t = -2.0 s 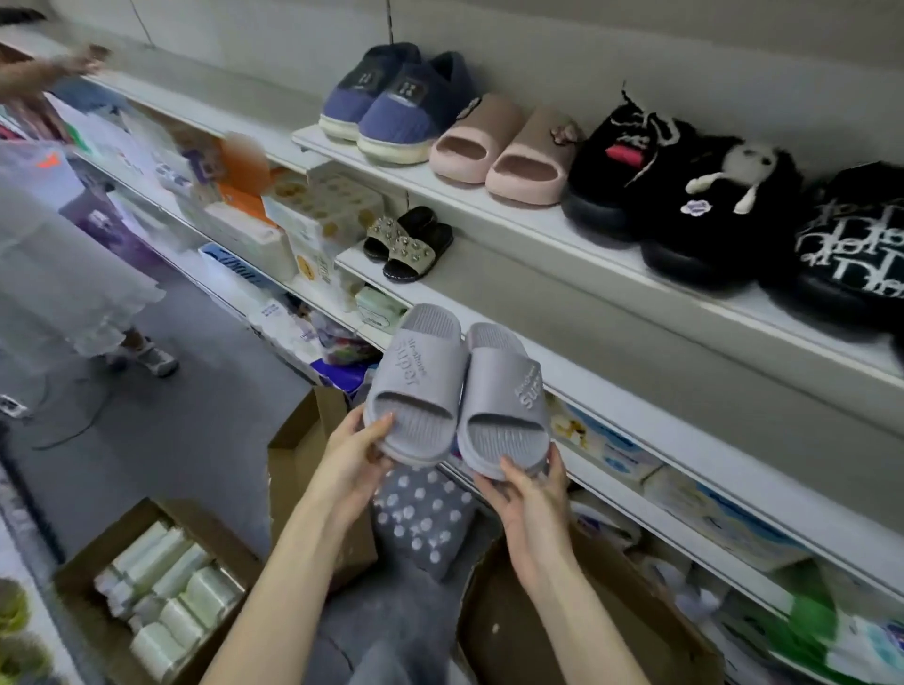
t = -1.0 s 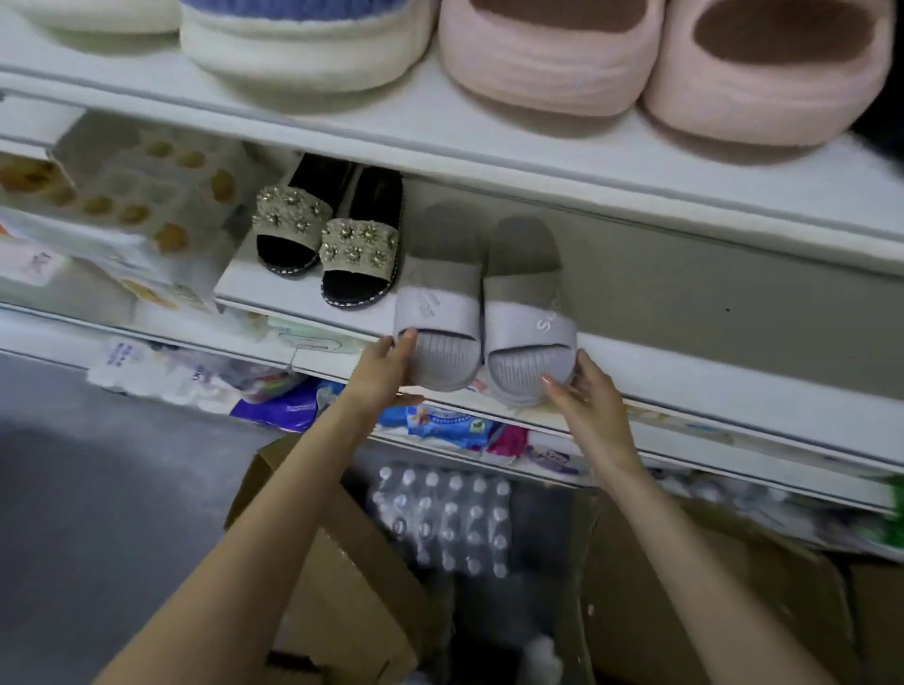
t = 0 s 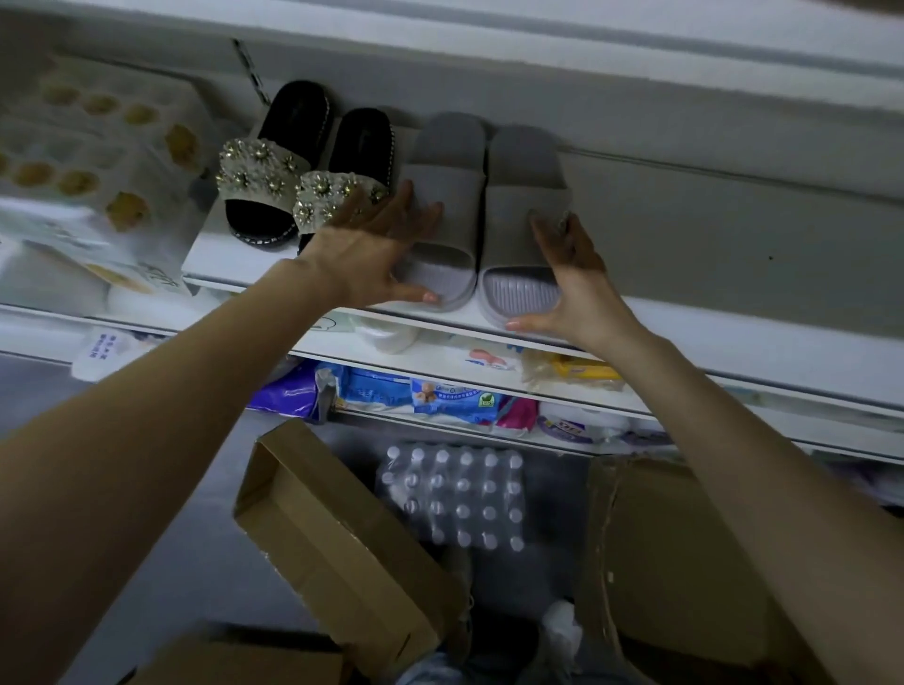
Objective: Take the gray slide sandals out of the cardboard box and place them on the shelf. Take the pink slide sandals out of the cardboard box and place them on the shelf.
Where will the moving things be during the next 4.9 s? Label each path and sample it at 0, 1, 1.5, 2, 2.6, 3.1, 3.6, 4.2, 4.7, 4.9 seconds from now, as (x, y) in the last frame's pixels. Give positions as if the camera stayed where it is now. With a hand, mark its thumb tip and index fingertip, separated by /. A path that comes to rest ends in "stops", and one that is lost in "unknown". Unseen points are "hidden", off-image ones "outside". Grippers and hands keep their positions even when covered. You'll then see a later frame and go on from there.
gray slide sandal: (442, 212) outside hidden hidden hidden hidden hidden hidden hidden hidden
gray slide sandal: (524, 226) outside hidden hidden hidden hidden hidden hidden hidden hidden
left hand: (435, 296)/(436, 200) outside unknown
right hand: (505, 326)/(535, 209) outside unknown

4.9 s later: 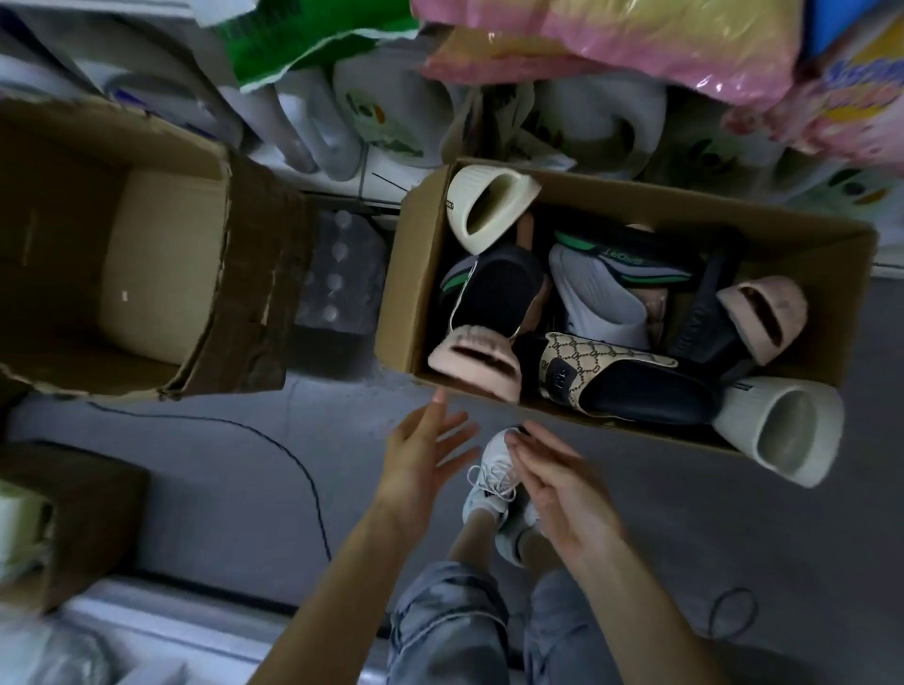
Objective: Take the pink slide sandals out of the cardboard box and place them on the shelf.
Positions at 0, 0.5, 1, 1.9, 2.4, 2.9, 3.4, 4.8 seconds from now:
pink slide sandal: (476, 363) (476, 363) (454, 354) (439, 356) (433, 356) (377, 366) (676, 293) outside
pink slide sandal: (764, 316) (764, 316) (764, 316) (764, 316) (764, 316) (764, 316) (764, 316) (742, 290)
left hand: (448, 399)/(459, 407) (411, 368)/(398, 380) (431, 340)/(418, 341) (394, 318)/(375, 324) (432, 345)/(421, 343) (456, 420)/(398, 346) (574, 361)/(557, 316) (671, 259)/(606, 254)
right hand: (517, 450)/(515, 427) (500, 382)/(506, 382) (460, 361)/(456, 364) (484, 345)/(492, 343) (455, 351)/(463, 338) (485, 405)/(524, 329) (638, 317)/(600, 311) (733, 352)/(736, 344)

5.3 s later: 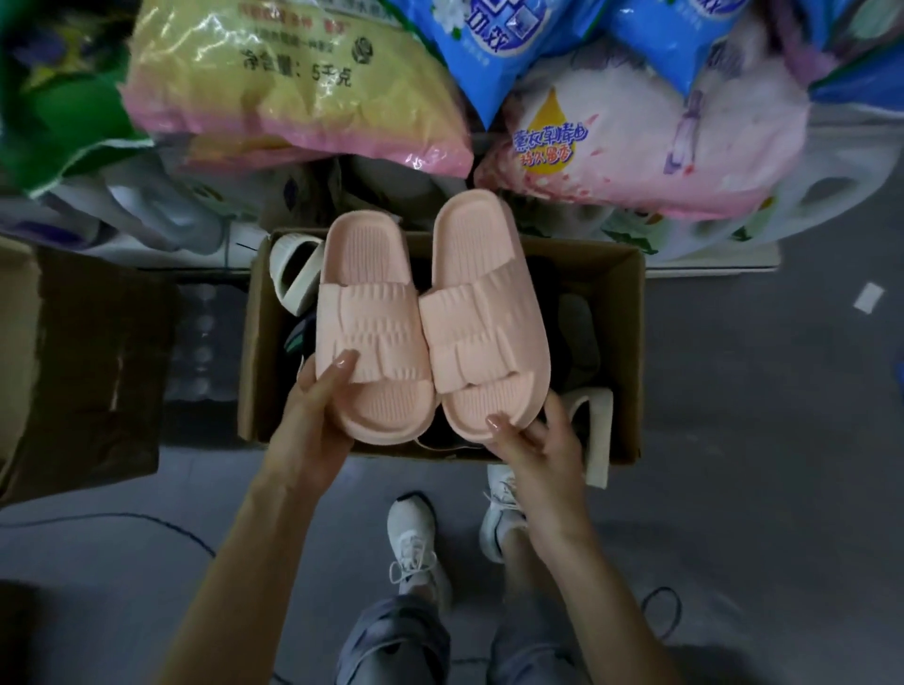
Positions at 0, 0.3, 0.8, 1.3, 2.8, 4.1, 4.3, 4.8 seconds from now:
pink slide sandal: (373, 328) (296, 365) (177, 433) (140, 477) hidden hidden hidden hidden
pink slide sandal: (484, 318) (440, 353) (344, 399) (318, 420) hidden hidden hidden outside
left hand: (361, 348)/(360, 330) (315, 403)/(296, 361) (249, 455)/(226, 408) (182, 492)/(198, 451) unknown
right hand: (489, 419)/(513, 378) (443, 455)/(467, 413) (339, 513)/(398, 446) (331, 524)/(356, 476) unknown

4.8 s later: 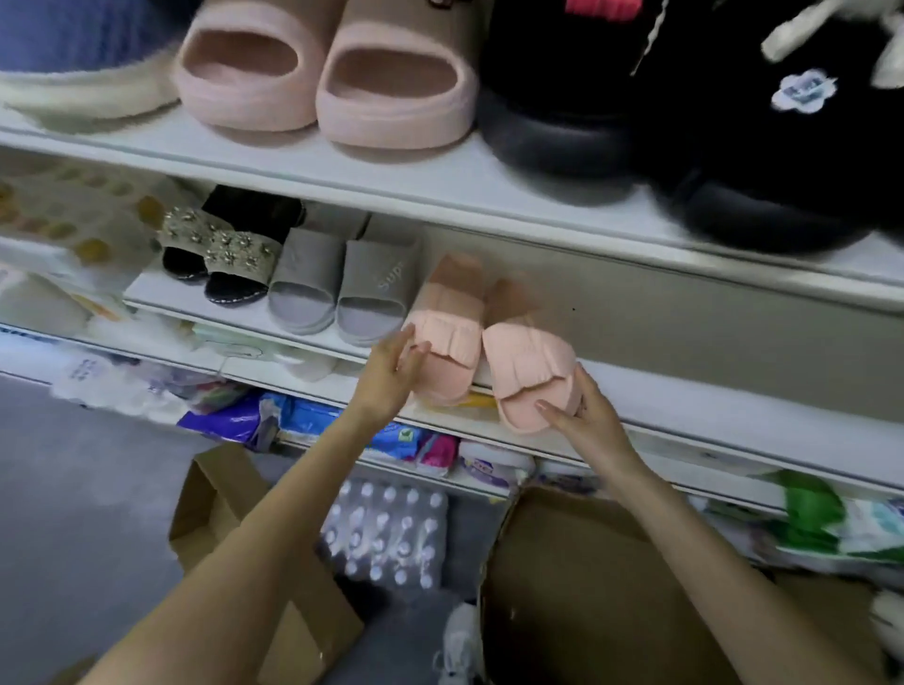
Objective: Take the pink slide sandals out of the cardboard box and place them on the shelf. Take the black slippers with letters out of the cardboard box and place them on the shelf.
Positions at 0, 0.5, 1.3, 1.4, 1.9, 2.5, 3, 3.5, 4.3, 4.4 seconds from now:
pink slide sandal: (446, 328) (442, 330) (449, 290) (449, 289) (456, 289) (470, 290) (565, 395) hidden hidden hidden
pink slide sandal: (528, 356) (526, 359) (519, 318) (519, 309) (528, 298) (528, 295) (543, 293) (543, 293) hidden hidden
left hand: (428, 348)/(411, 327) (445, 366)/(441, 323) (460, 310)/(465, 246) (459, 309)/(466, 245) (457, 307)/(473, 247) (461, 324)/(481, 264) (678, 510)/(709, 419) unknown
right hand: (529, 402)/(555, 364) (507, 399)/(522, 315) (505, 353)/(525, 279) (499, 341)/(522, 268) (503, 320)/(535, 260) (501, 338)/(547, 270) (763, 549)/(793, 428) unknown

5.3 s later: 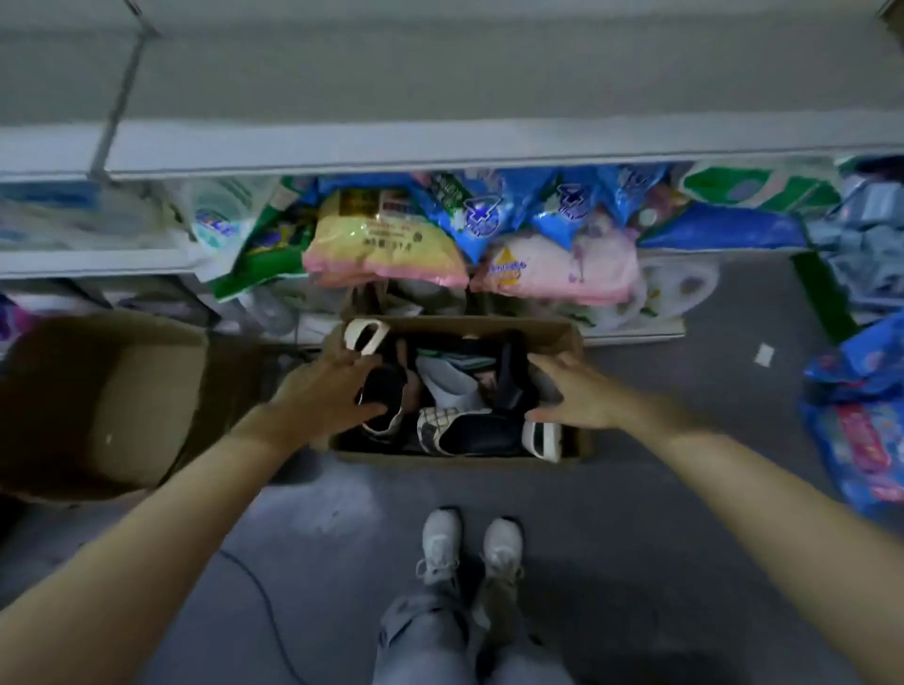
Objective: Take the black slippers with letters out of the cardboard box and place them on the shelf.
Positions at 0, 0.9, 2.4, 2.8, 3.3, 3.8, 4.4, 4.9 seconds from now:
black slipper with lettered beige strap: (469, 432) (469, 428) (360, 466) (397, 437) (454, 417) (465, 411) stops
left hand: (386, 404)/(382, 349) (379, 458)/(367, 436) (342, 451)/(356, 456) (375, 429)/(383, 430) (372, 400)/(392, 401) (380, 422)/(381, 419) (384, 423)/(382, 430) (380, 419)/(377, 421)
right hand: (521, 413)/(529, 348) (427, 436)/(436, 438) (347, 446)/(344, 454) (377, 424)/(406, 383) (442, 402)/(454, 388) (448, 408)/(477, 380) (455, 419)/(462, 414) (450, 417)/(473, 413)

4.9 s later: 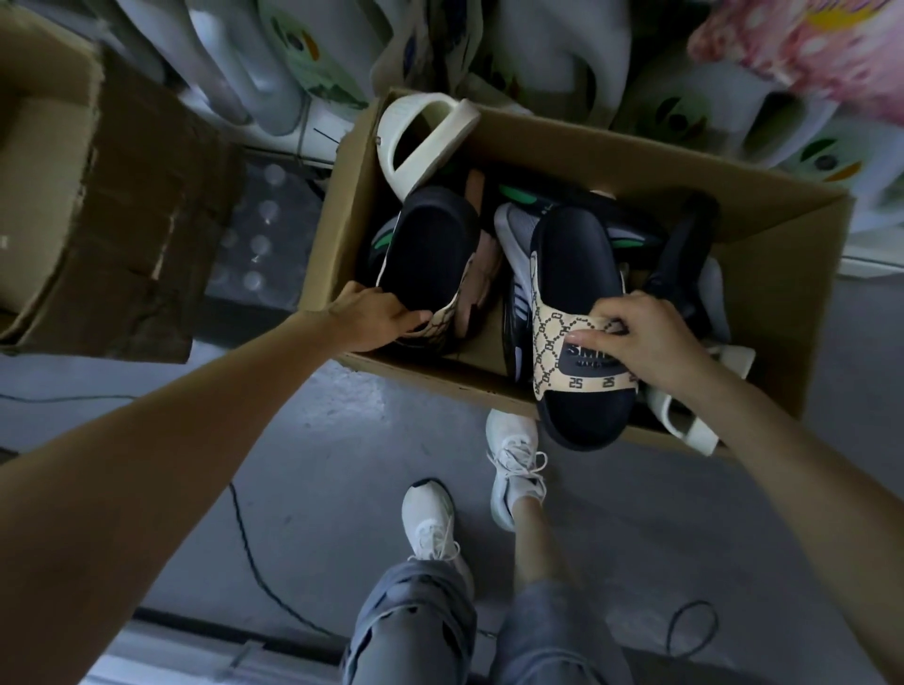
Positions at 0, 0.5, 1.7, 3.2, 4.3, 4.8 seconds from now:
left hand: (421, 310)/(413, 311) (434, 326)/(423, 334) unknown

